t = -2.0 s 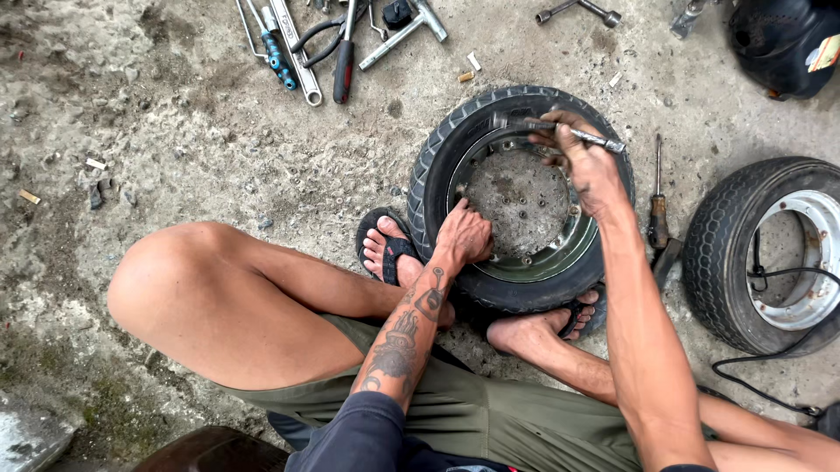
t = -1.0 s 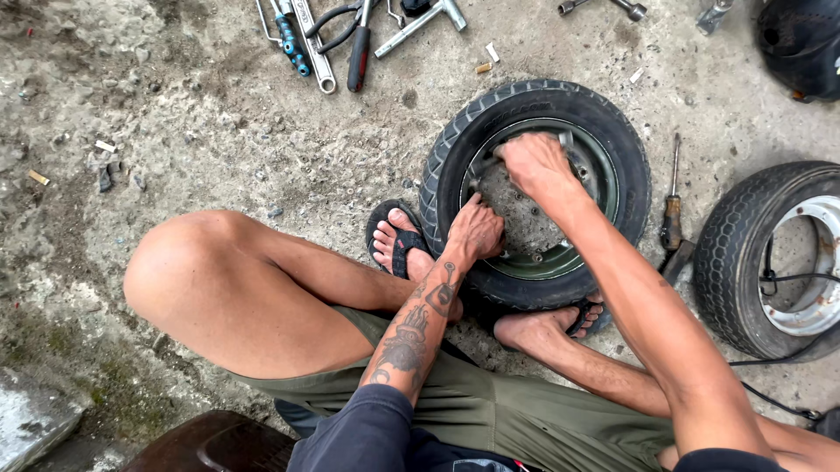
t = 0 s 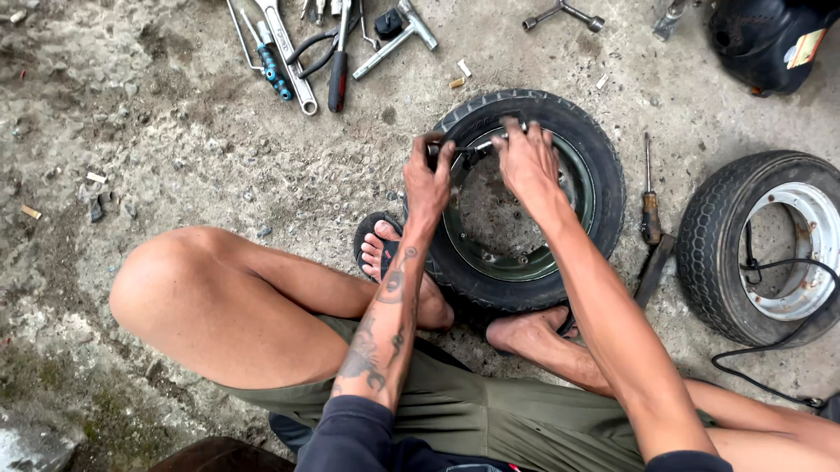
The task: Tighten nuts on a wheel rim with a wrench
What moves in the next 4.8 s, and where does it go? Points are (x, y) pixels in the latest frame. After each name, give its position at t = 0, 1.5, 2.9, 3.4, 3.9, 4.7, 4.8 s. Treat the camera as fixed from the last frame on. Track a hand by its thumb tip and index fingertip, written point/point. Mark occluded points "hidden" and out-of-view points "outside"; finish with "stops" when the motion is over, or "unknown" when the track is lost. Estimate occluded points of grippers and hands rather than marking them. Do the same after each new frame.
Y-shaped socket wrench: (483, 146) (498, 155) (512, 148) (484, 148) (496, 153) (492, 163) (492, 161)
left hand: (453, 146)/(444, 137) (454, 163)/(465, 139) (453, 163)/(465, 138) (452, 164)/(463, 141) (449, 161)/(465, 140) (444, 161)/(456, 133) (444, 162)/(456, 133)
right hand: (498, 142)/(504, 128) (498, 177)/(503, 179) (505, 160)/(495, 165) (487, 165)/(488, 170) (501, 177)/(491, 171) (504, 181)/(505, 180) (503, 175)/(501, 172)

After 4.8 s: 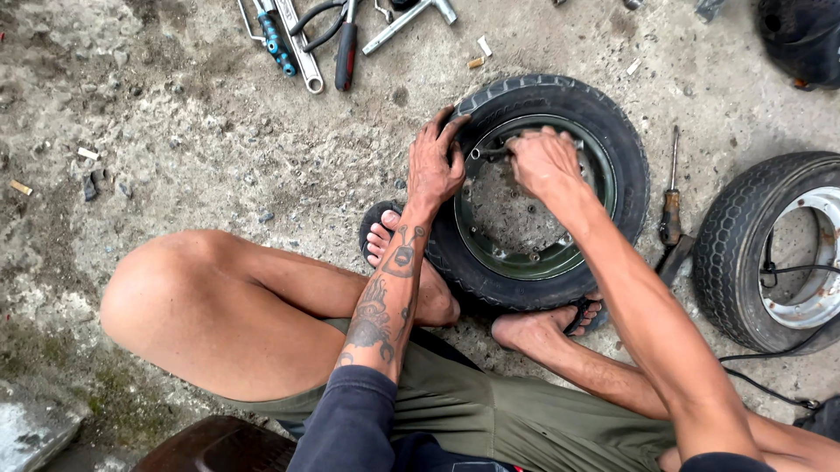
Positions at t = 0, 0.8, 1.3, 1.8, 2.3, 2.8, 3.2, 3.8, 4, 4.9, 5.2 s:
Y-shaped socket wrench: (507, 149) (502, 153) (513, 153) (508, 149) (564, 146) (489, 34) (469, 52) (461, 59) stops
ratchet wrench with red and black handle: (348, 34) (348, 34) (348, 34) (348, 34) (348, 34) (348, 34) (348, 34) (360, 2) (406, 9) (508, 182) (536, 213)
chrome socket: hidden hidden hidden hidden hidden outside outside outside outside (478, 128) (501, 152)
left hand: (455, 150)/(470, 120) (456, 149)/(471, 117) (458, 148)/(472, 116) (458, 148)/(472, 116) (456, 147)/(469, 117) (451, 139)/(434, 119) (453, 129)/(430, 123) (452, 132)/(430, 124) (451, 137)/(432, 133) (454, 123)/(476, 100) (485, 166)/(502, 141)
right hand: (517, 165)/(515, 161) (509, 158)/(505, 160) (509, 149)/(511, 154) (490, 151)/(493, 165) (562, 153)/(557, 175) (488, 30)/(487, 52) (464, 52)/(474, 54) (345, 12)/(360, 32) (395, 32)/(401, 50) (546, 126)/(480, 161) (558, 150)/(510, 174)

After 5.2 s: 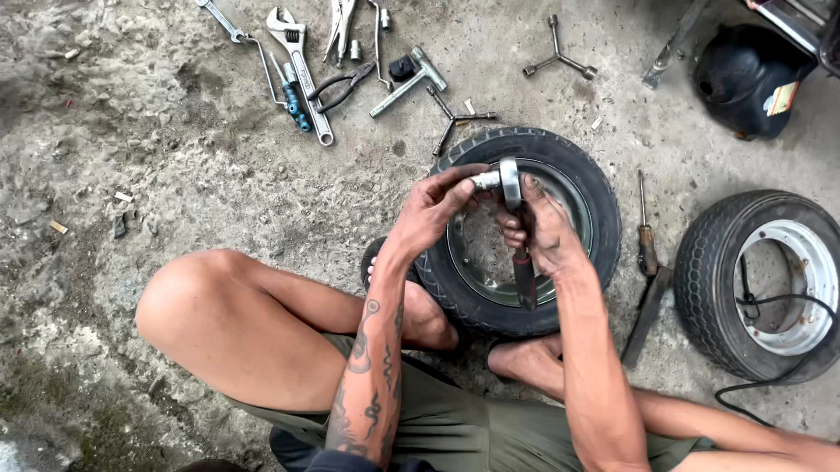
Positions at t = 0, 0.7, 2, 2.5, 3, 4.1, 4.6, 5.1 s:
ratchet wrench with red and black handle: (517, 229) (502, 226) (503, 193) (523, 191) (524, 185) (537, 251) (531, 217) (516, 212)
chrome socket: (484, 180) (461, 203) (413, 138) stops
chrome socket: (354, 50) (354, 50) (340, 43) (370, 56) (417, 78) (468, 187) (415, 185) (404, 187)
chrome socket: (385, 18) (385, 18) (385, 18) (383, 17) (423, 58) (496, 199) hidden hidden
left hand: (470, 185)/(483, 167) (475, 207)/(474, 192) (345, 52)/(346, 57) (374, 16)/(375, 21) (414, 52)/(434, 61) (491, 194)/(495, 189) (420, 183)/(417, 188) (412, 185)/(409, 187)
right hand: (529, 173)/(493, 198) (489, 183)/(492, 207) (502, 145)/(489, 170) (524, 145)/(509, 168) (532, 131)/(515, 166) (537, 185)/(517, 216) (503, 179)/(503, 190) (490, 189)/(490, 192)

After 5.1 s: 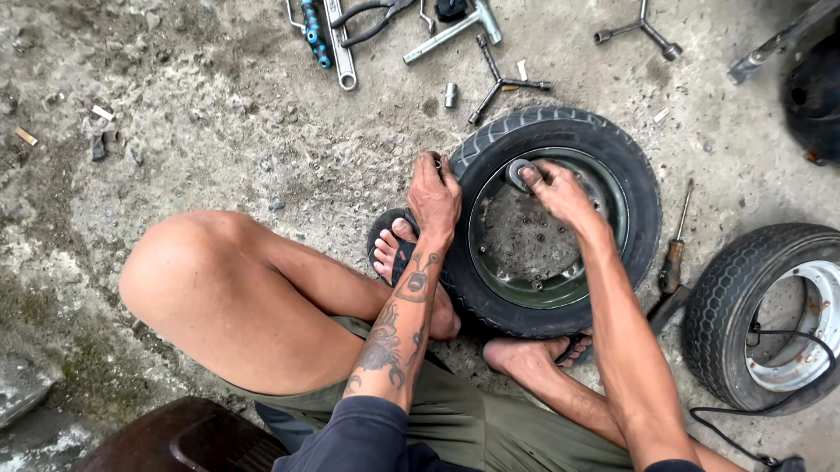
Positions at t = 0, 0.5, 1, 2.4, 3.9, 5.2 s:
ratchet wrench with red and black handle: (551, 207) (539, 225) (516, 237) (513, 237) (566, 209) (480, 218)
right hand: (529, 177)/(527, 177) (521, 179)/(520, 189) (525, 171)/(513, 186) (505, 203)/(522, 190) (540, 212)/(539, 198) (488, 192)/(500, 195)

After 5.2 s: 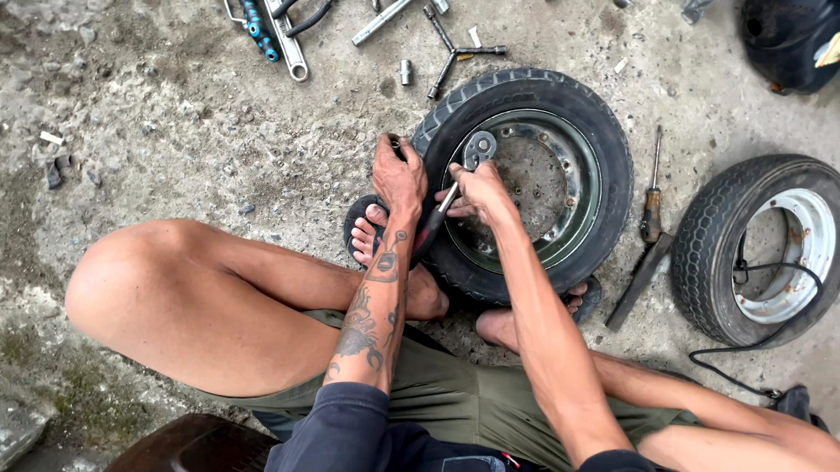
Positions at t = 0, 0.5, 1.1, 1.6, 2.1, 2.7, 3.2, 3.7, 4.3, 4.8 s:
ratchet wrench with red and black handle: (450, 194) (448, 199) (435, 188) (429, 183) (418, 134) (422, 116) (414, 130) (584, 148) (554, 155) (559, 157)
chrome socket: (395, 143) (383, 127) (324, 172) (311, 166) stops
left hand: (402, 141)/(399, 143) (395, 121)/(397, 124) (324, 161)/(323, 166) (297, 184)/(298, 186) (420, 174)/(398, 166) (421, 171)/(397, 167) (421, 169)/(400, 165) (428, 174)/(413, 156) (522, 122)/(520, 121) (528, 125)/(527, 123)
right hand: (453, 166)/(468, 168) (452, 227)/(435, 189) (417, 224)/(410, 182) (405, 214)/(397, 184) (377, 147)/(376, 121) (384, 115)/(382, 85) (462, 156)/(464, 133) (586, 205)/(599, 190) (568, 204)/(580, 182) (579, 196)/(585, 181)

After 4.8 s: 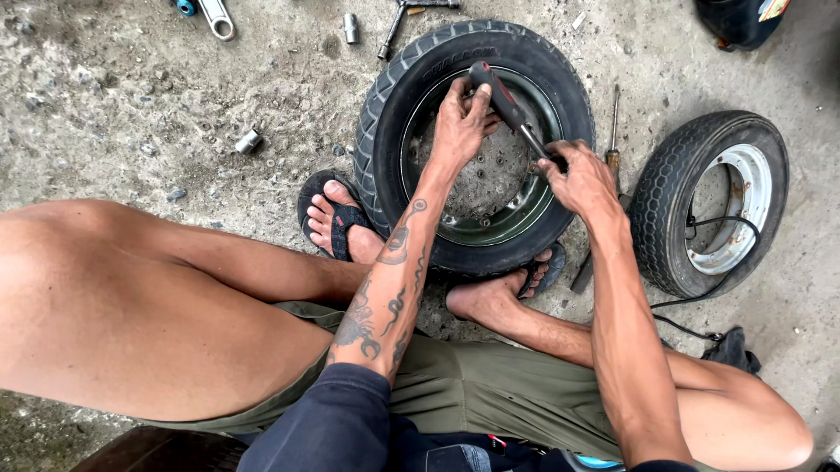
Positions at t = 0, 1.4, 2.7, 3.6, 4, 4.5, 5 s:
ratchet wrench with red and black handle: (520, 121) (538, 101) (560, 223) (505, 208) (501, 197) (500, 169) (505, 108)
left hand: (487, 86)/(486, 84) (569, 178)/(522, 143) (557, 160)/(530, 166) (569, 173)/(539, 175) (526, 183)/(508, 188) (509, 35)/(523, 38) (479, 126)/(491, 149)
right hand: (542, 162)/(547, 145) (517, 86)/(551, 50) (555, 256)/(564, 280) (483, 226)/(471, 218) (476, 217)/(492, 212) (468, 158)/(466, 140) (472, 83)/(491, 43)

